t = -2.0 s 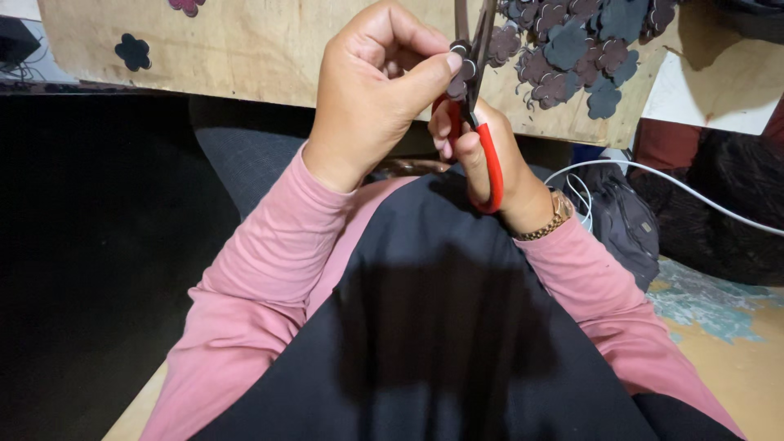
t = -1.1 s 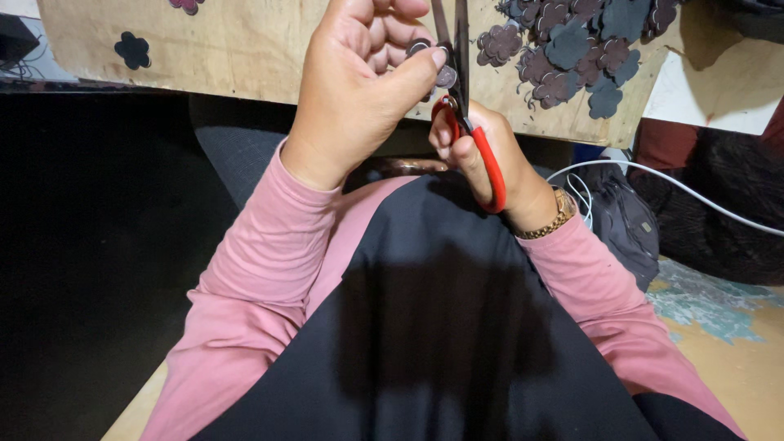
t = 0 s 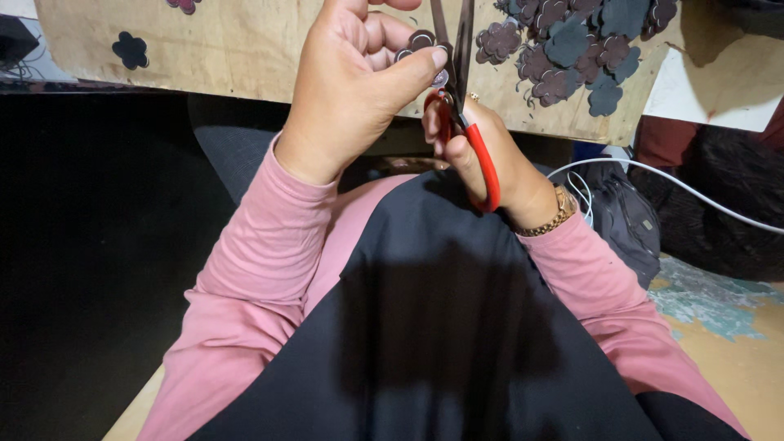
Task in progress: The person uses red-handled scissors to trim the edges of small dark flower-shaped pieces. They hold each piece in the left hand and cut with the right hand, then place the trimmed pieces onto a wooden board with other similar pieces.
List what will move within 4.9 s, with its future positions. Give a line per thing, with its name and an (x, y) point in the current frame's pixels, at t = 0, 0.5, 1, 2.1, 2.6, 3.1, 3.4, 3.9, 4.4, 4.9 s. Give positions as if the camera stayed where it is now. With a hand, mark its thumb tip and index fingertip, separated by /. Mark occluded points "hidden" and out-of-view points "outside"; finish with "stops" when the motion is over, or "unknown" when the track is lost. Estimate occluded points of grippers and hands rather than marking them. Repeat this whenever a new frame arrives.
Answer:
red-handled scissors: (458, 108) (431, 117) (410, 95) (378, 106) (367, 116) (356, 147) (330, 159) (277, 166) (270, 165) (227, 166)
dark brown flower-shaped piece: (426, 56) (393, 67) (363, 20) (326, 35) (309, 49) (328, 101) (303, 120) (248, 136) (241, 135) (200, 139)
left hand: (431, 58)/(409, 5) (402, 68)/(378, 12) (369, 34)/outside (332, 46)/(318, 16) (319, 60)/(309, 44) (330, 109)/(311, 74) (304, 129)/(285, 95) (253, 139)/(233, 107) (242, 140)/(225, 113) (201, 144)/(187, 120)
right hand: (456, 151)/(433, 135) (429, 156)/(415, 149) (406, 133)/(400, 131) (367, 144)/(374, 141) (358, 151)/(366, 148) (345, 184)/(344, 156) (315, 192)/(314, 150) (263, 193)/(271, 155) (256, 186)/(266, 161) (214, 186)/(238, 177)

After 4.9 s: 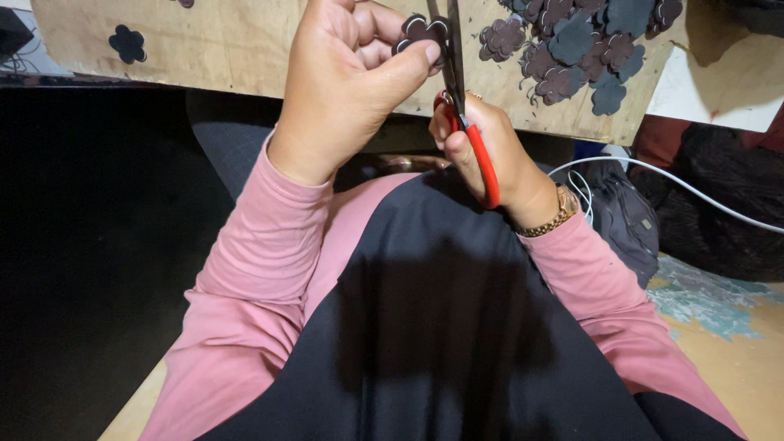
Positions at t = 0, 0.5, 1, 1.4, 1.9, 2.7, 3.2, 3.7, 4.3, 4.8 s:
red-handled scissors: (459, 105) (348, 115) (294, 117) (196, 89) (94, 78) outside (12, 65) (1, 61) (2, 67) (18, 74)
dark brown flower-shaped piece: (423, 38) (300, 61) (241, 67) (138, 88) (58, 76) outside outside outside outside outside
left hand: (426, 50)/outside (310, 71)/(294, 55) (233, 66)/(231, 60) (109, 88)/(97, 56) (47, 72)/(45, 61) outside outside outside outside outside
right hand: (453, 143)/(447, 136) (343, 150)/(355, 143) (286, 153)/(304, 143) (156, 104)/(175, 94) (71, 105)/(79, 76) outside/(12, 72) outside/(26, 82) outside/(29, 78) outside/(25, 87) outside/(38, 89)

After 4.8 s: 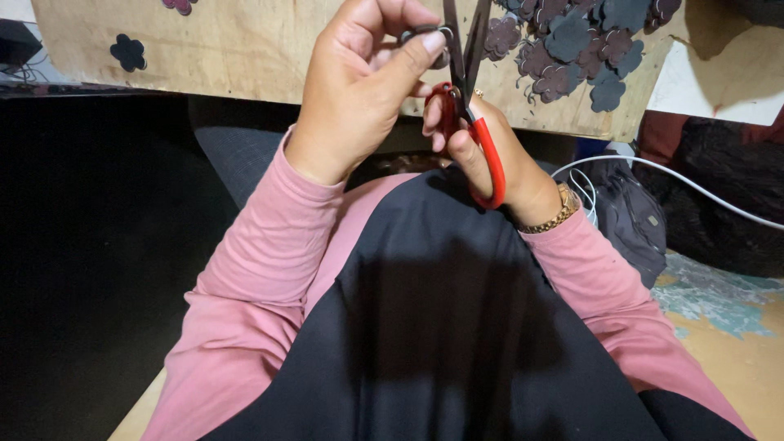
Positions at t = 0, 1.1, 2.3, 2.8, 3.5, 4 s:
red-handled scissors: (464, 100) (472, 96) (471, 96) (460, 97) (477, 104) (525, 45)
dark brown flower-shaped piece: (426, 44) (444, 23) (438, 18) (422, 19) (424, 28) outside
left hand: (432, 45)/(428, 24) (453, 31)/outside (445, 35)/outside (428, 39)/(408, 13) (413, 25)/(415, 13) (389, 7)/outside
right hand: (462, 142)/(430, 119) (464, 139)/(436, 89) (468, 133)/(449, 127) (455, 140)/(442, 131) (477, 138)/(450, 125) (543, 50)/(475, 78)

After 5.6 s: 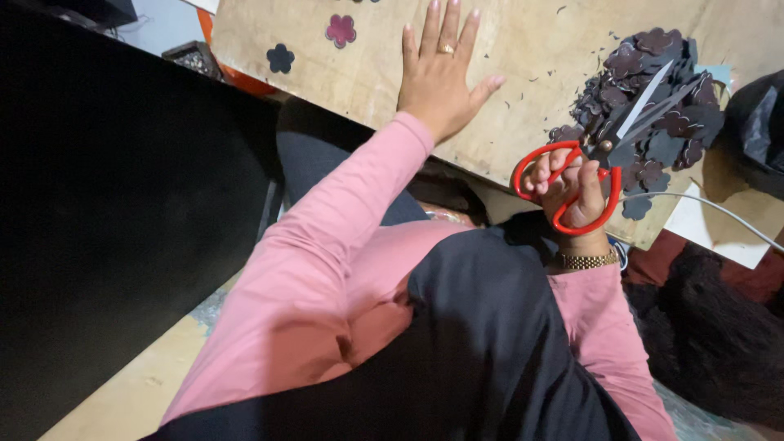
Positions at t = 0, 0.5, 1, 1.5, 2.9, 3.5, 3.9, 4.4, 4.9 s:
red-handled scissors: (598, 149) (604, 141) (614, 138) (621, 136) (610, 161) (745, 218) (696, 197) (691, 197) (655, 206)
right hand: (605, 141)/(553, 148) (601, 129)/(554, 142) (615, 117)/(564, 130) (609, 120)/(567, 134) (578, 162)/(555, 171) (738, 202)/(716, 199) (668, 203)/(703, 208) (662, 210)/(695, 215) (635, 218)/(668, 222)

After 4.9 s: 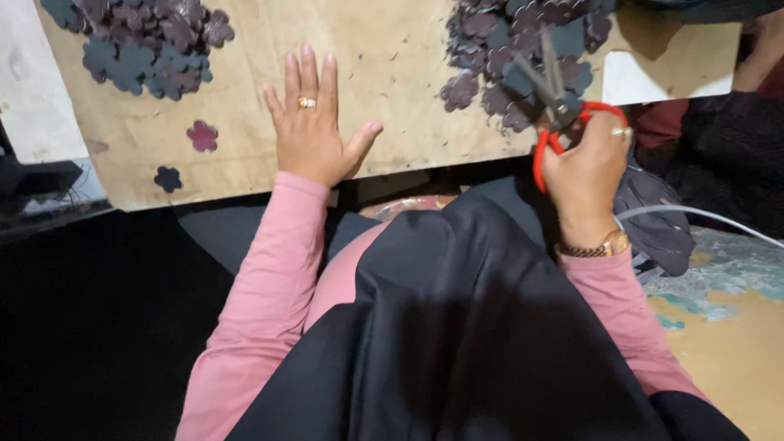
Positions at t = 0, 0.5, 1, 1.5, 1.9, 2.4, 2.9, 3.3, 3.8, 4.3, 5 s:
red-handled scissors: (564, 113) (581, 102) (521, 67) (551, 18) (504, 29) (495, 45) (507, 40) (489, 48) (426, 87) (420, 97) (421, 96)
dark brown flower-shaped piece: hidden hidden hidden (464, 13) (398, 30) (407, 68) (420, 59) (400, 41) (380, 31) (395, 38) (397, 41)
left hand: (382, 126)/(326, 53) (404, 102)/(389, 80) (448, 88)/(438, 73) (441, 30)/outside (384, 53)/(381, 29) (409, 75)/(402, 51) (401, 60)/(399, 51) (390, 59)/(383, 41) (361, 45)/(349, 26) (381, 58)/(348, 24) (383, 60)/(348, 22)
right hand: (552, 133)/(582, 124) (549, 119)/(585, 114) (496, 92)/(524, 81) (481, 9)/(505, 1) (435, 49)/(464, 32) (432, 73)/(456, 53) (448, 67)/(470, 56) (429, 89)/(448, 70) (401, 152)/(392, 95) (400, 161)/(389, 101) (408, 152)/(399, 117)

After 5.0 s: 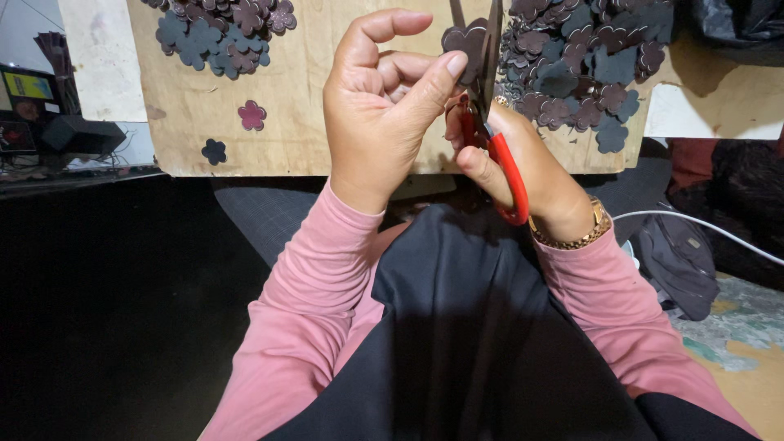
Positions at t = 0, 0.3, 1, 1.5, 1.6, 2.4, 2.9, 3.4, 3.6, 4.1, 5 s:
red-handled scissors: (480, 108) (482, 107) (485, 101) (474, 113) (475, 112) (474, 115) (475, 115) (481, 113) (556, 85) (605, 87) (601, 73)
dark brown flower-shaped piece: (468, 49) (470, 49) (477, 38) (465, 46) (466, 49) (467, 54) (468, 51) (455, 33) (474, 45) (506, 78) (484, 59)
left hand: (450, 67)/(421, 24) (453, 67)/(421, 24) (462, 70)/(438, 40) (442, 67)/(422, 29) (442, 70)/(418, 31) (440, 70)/(407, 45) (447, 72)/(415, 45) (439, 56)/(427, 39) (452, 69)/(440, 57) (494, 95)/(488, 83) (470, 76)/(470, 58)
right hand: (460, 162)/(450, 126) (461, 164)/(452, 125) (478, 147)/(460, 136) (472, 166)/(447, 143) (473, 167)/(449, 144) (478, 169)/(453, 147) (476, 166)/(454, 148) (474, 159)/(461, 132) (491, 117)/(495, 94) (511, 107)/(540, 82) (524, 102)/(535, 90)

